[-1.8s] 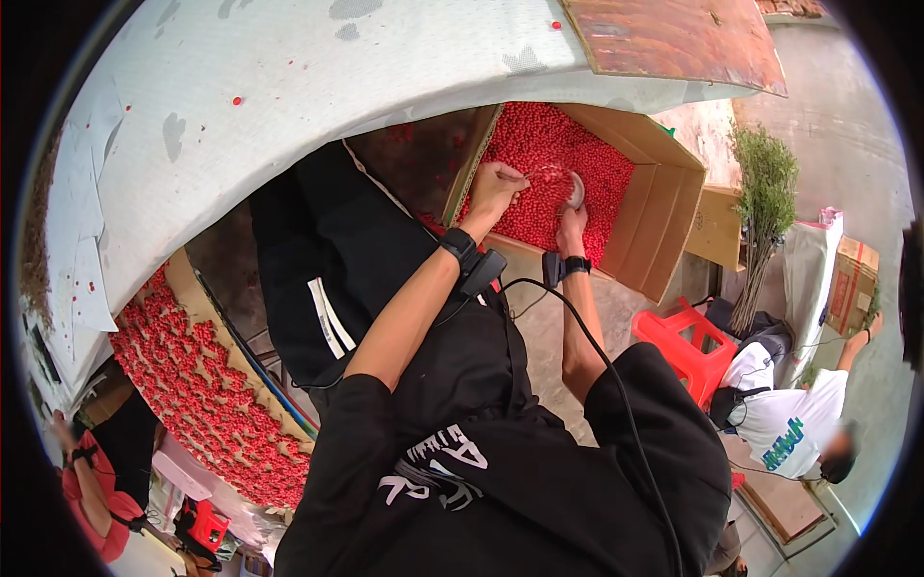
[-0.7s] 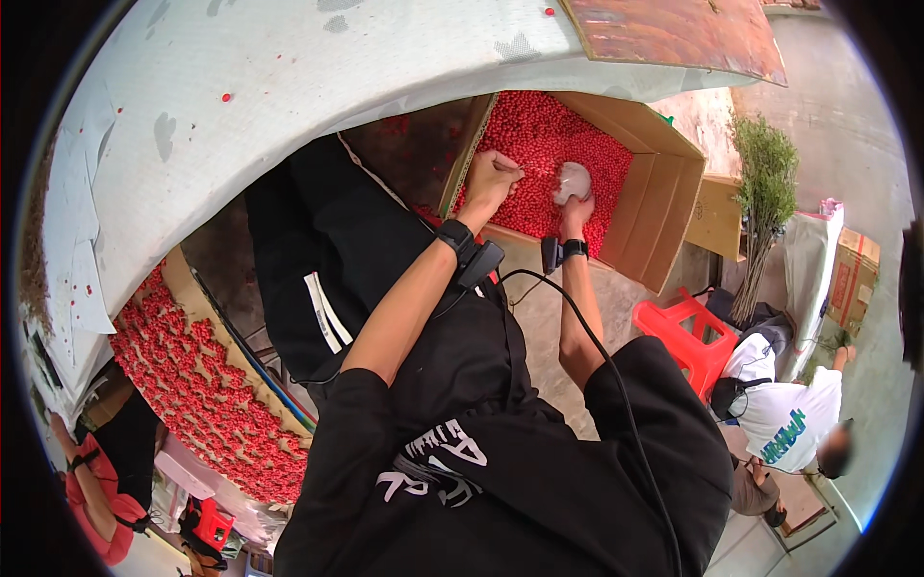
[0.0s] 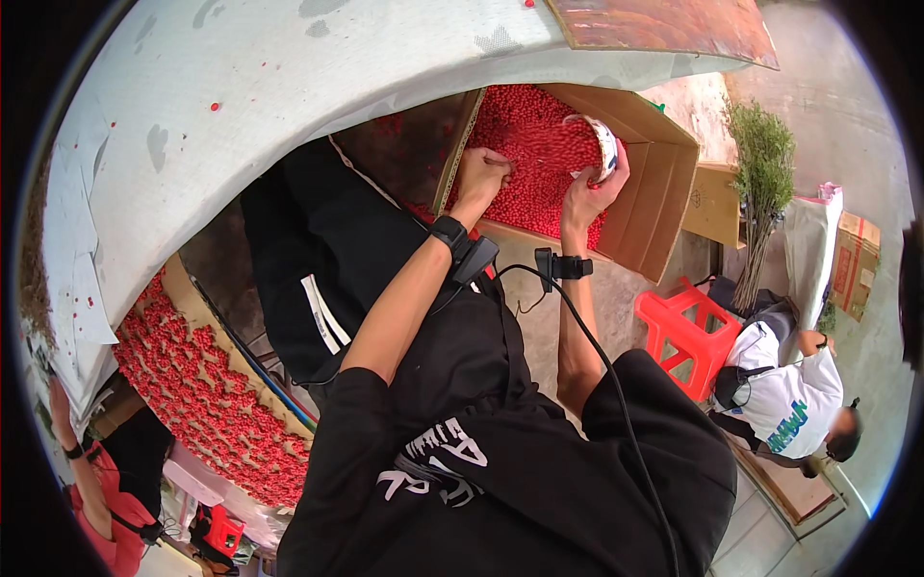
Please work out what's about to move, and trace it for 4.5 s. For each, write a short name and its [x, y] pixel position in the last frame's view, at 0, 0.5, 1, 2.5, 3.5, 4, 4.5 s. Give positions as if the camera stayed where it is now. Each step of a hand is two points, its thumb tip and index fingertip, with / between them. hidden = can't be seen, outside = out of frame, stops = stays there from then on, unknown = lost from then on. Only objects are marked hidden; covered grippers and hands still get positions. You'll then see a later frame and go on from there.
small white bowl with blue pattern: [591, 147] [572, 172] [567, 181] hidden hidden hidden [537, 228]
artificial berry sprig: [538, 155] [538, 149] [530, 146] [197, 382] [200, 341] stops
left hand: [510, 164]/[506, 163] [527, 164]/[526, 168] [530, 165]/[528, 169] [226, 358]/[229, 345] [208, 304]/[216, 294] [166, 380]/[169, 356] [90, 256]/[99, 237]
right hand: [593, 166]/[616, 144] [574, 176]/[585, 171] [584, 200]/[592, 189] [535, 172]/[535, 184] [534, 185]/[536, 190] [564, 178]/[569, 157] [513, 199]/[528, 213]

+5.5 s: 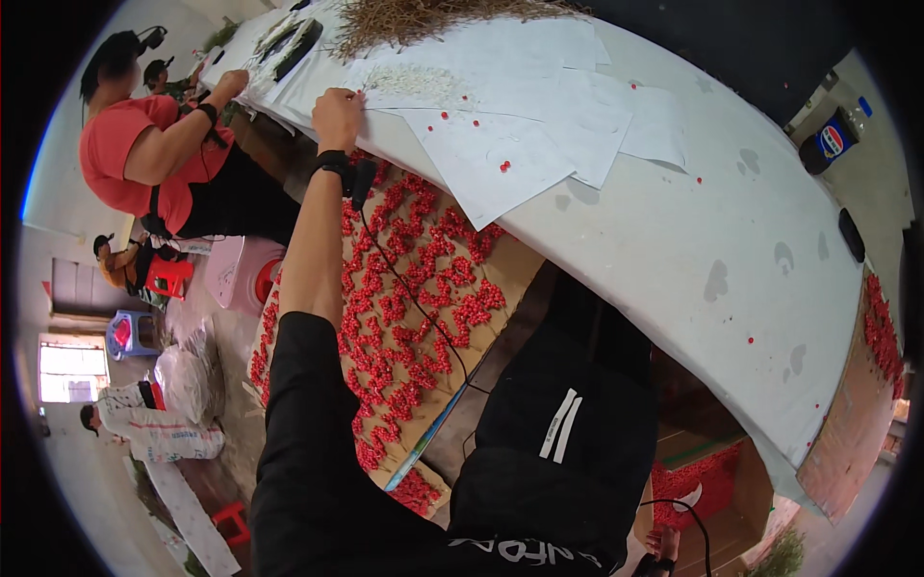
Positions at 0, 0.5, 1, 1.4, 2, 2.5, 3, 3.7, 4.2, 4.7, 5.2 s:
small white bowl with blue pattern: [686, 499] [686, 499] [682, 488] [676, 481] [702, 489] [734, 496] [691, 482] [727, 487] [692, 486] [705, 479] [730, 487]
artificial berry sprig: [378, 87] [516, 219] [661, 407] [709, 491] [708, 456] [712, 463] [715, 470] [713, 466] [711, 463] [707, 446] [711, 453]
left hand: [360, 95]/[353, 96] [331, 93]/[326, 92] [659, 415]/[662, 410] [696, 488]/[695, 488] [698, 464]/[696, 465] [695, 473]/[693, 476] [700, 479]/[699, 478] [684, 468]/[683, 467] [699, 469]/[697, 469] [698, 457]/[694, 460] [696, 461]/[695, 462]
right hand: [667, 525]/[660, 526] [666, 515]/[658, 515] [673, 497]/[680, 511] [672, 485]/[673, 494] [700, 498]/[714, 494] [729, 499]/[742, 507] [688, 480]/[694, 476] [720, 494]/[741, 495] [694, 490]/[696, 492] [701, 490]/[710, 483] [723, 490]/[740, 495]

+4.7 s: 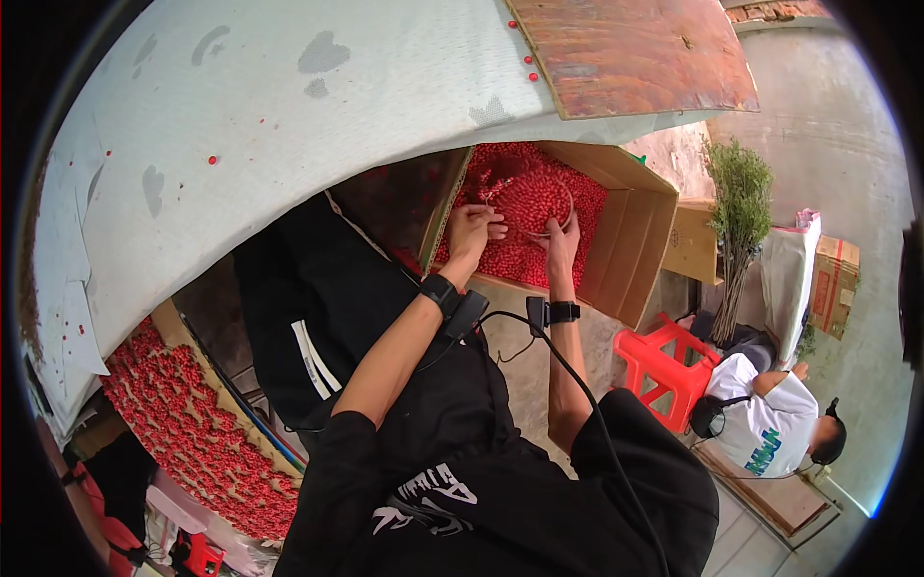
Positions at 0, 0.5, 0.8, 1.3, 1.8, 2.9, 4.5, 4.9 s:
small white bowl with blue pattern: [544, 205] [573, 187] [564, 227] [562, 204] [572, 202] [567, 185] [565, 210] [541, 231]
artificial berry sprig: [491, 188] [503, 187] [530, 193] [496, 198] [518, 198] hidden [513, 201] [511, 197]
left hand: [493, 206]/[496, 210] [496, 210]/[498, 211] [515, 212]/[512, 212] [513, 221]/[508, 222] [510, 217]/[508, 218] [497, 209]/[502, 215] [506, 218]/[498, 218] [505, 215]/[501, 218]
right hand: [548, 220]/[553, 202] [565, 200]/[593, 183] [559, 226]/[571, 221] [564, 219]/[577, 200] [570, 211]/[593, 197] [560, 201]/[591, 183] [570, 219]/[591, 208] [539, 241]/[539, 232]

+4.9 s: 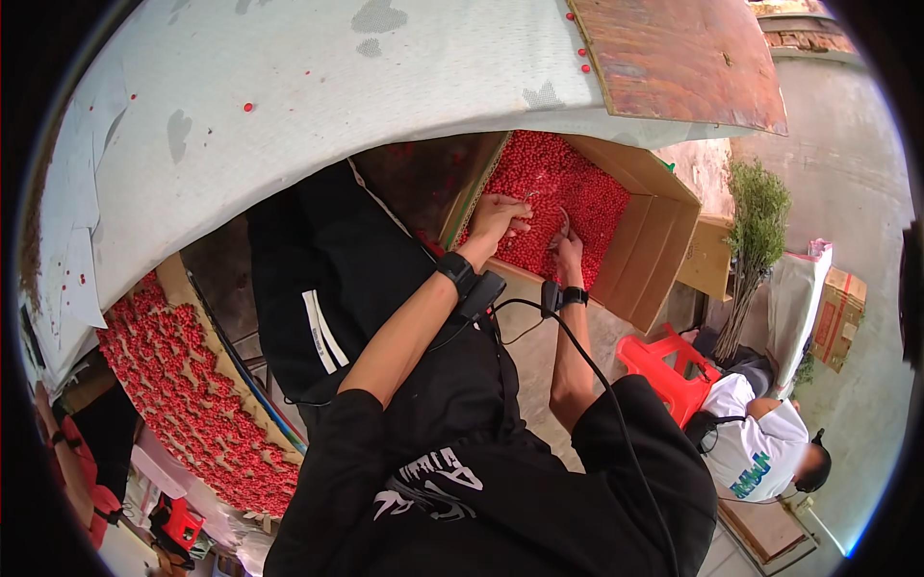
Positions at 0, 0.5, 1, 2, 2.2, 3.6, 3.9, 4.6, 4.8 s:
small white bowl with blue pattern: [559, 226] [586, 183] [594, 230] [558, 236] [549, 238] [576, 233] [580, 232] hidden hidden
artificial berry sprig: [537, 188] [544, 192] [550, 196] [552, 196] [532, 200] [174, 286] stops
left hand: [529, 205]/[524, 207] [520, 203]/[519, 205] [533, 205]/[529, 205] [550, 221]/[548, 225] [520, 242]/[525, 242] [189, 282]/[198, 271] [189, 286]/[197, 274] [134, 537]/[127, 527] unknown
right hand: [556, 236]/[557, 227] [582, 200]/[610, 180] [593, 237]/[616, 226] [570, 238]/[581, 231] [564, 236]/[571, 227] [577, 237]/[581, 243] [580, 232]/[582, 239] [573, 227]/[583, 224] [562, 223]/[572, 217]

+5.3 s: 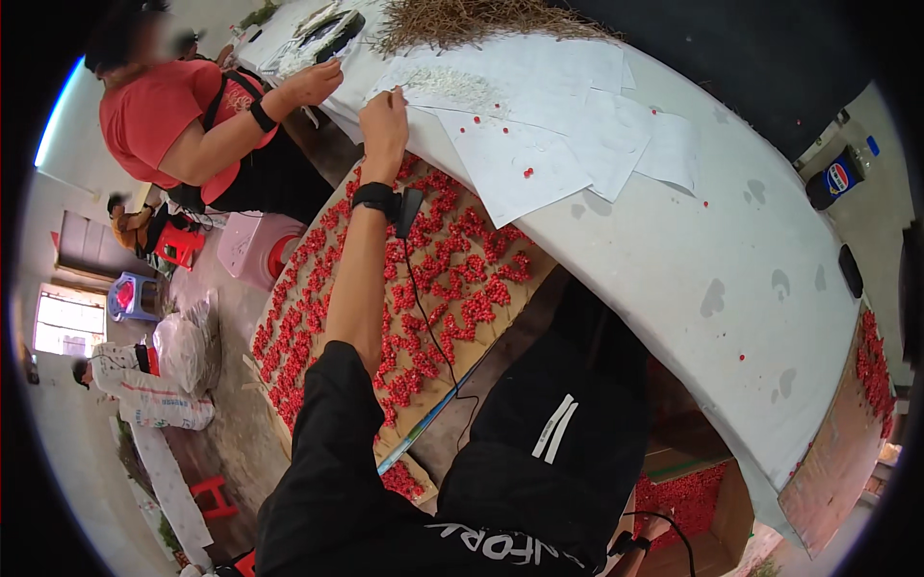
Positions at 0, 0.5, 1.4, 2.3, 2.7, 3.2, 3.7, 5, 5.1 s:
small white bowl with blue pattern: hidden [661, 522] [653, 512] [682, 506] [719, 517] [662, 508] [698, 511] [708, 518] [718, 516]
artificial berry sprig: hidden [409, 82] [722, 441] [699, 480] [690, 488] [703, 485] [688, 473] stops
left hand: [406, 97]/[403, 100] [396, 88]/[390, 91] [687, 448]/[692, 442] [688, 481]/[679, 482] [680, 488]/[674, 493] [690, 490]/[686, 492] [675, 479]/[671, 481] stops
right hand: [663, 506]/[671, 506] [661, 506]/[671, 502] [649, 512]/[647, 517] [689, 514]/[693, 513] [714, 517]/[725, 527] [666, 506]/[673, 505] [692, 519]/[711, 517] [701, 525]/[722, 523] [710, 522]/[732, 520]

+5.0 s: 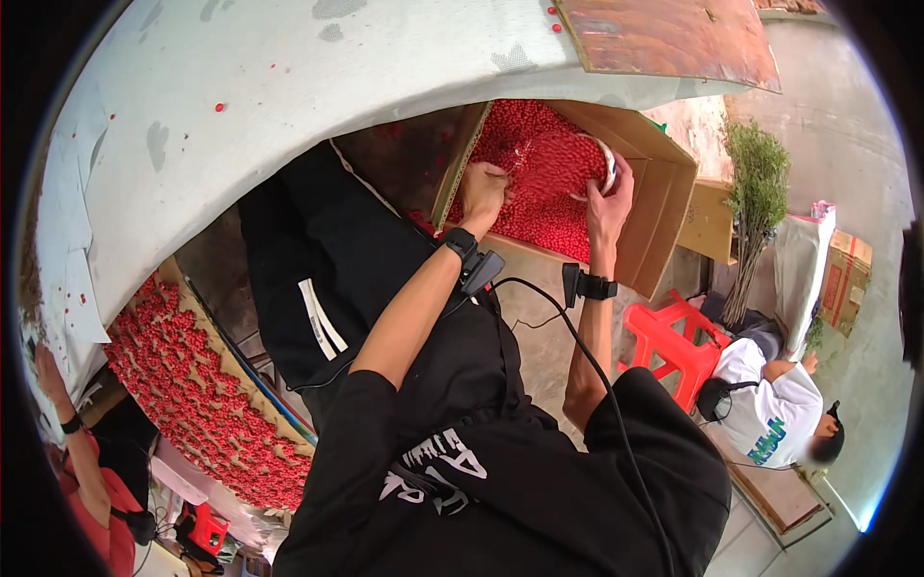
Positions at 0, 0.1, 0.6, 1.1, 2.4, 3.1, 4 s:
small white bowl with blue pattern: [592, 166] [595, 155] [579, 191] [575, 160] hidden hidden hidden
artificial berry sprig: [521, 154] [520, 158] [544, 156] [513, 153] [489, 199] [176, 252] [169, 246]
left hand: [509, 175]/[508, 176] [508, 176]/[507, 177] [532, 169]/[531, 173] [510, 170]/[512, 176] [457, 248]/[462, 244] [196, 251]/[199, 238] [185, 236]/[181, 228]
right hand: [595, 179]/[613, 153] [595, 169]/[616, 142] [582, 196]/[597, 183] [577, 172]/[598, 152] [541, 204]/[537, 197] [590, 198]/[615, 185] [572, 216]/[573, 216]

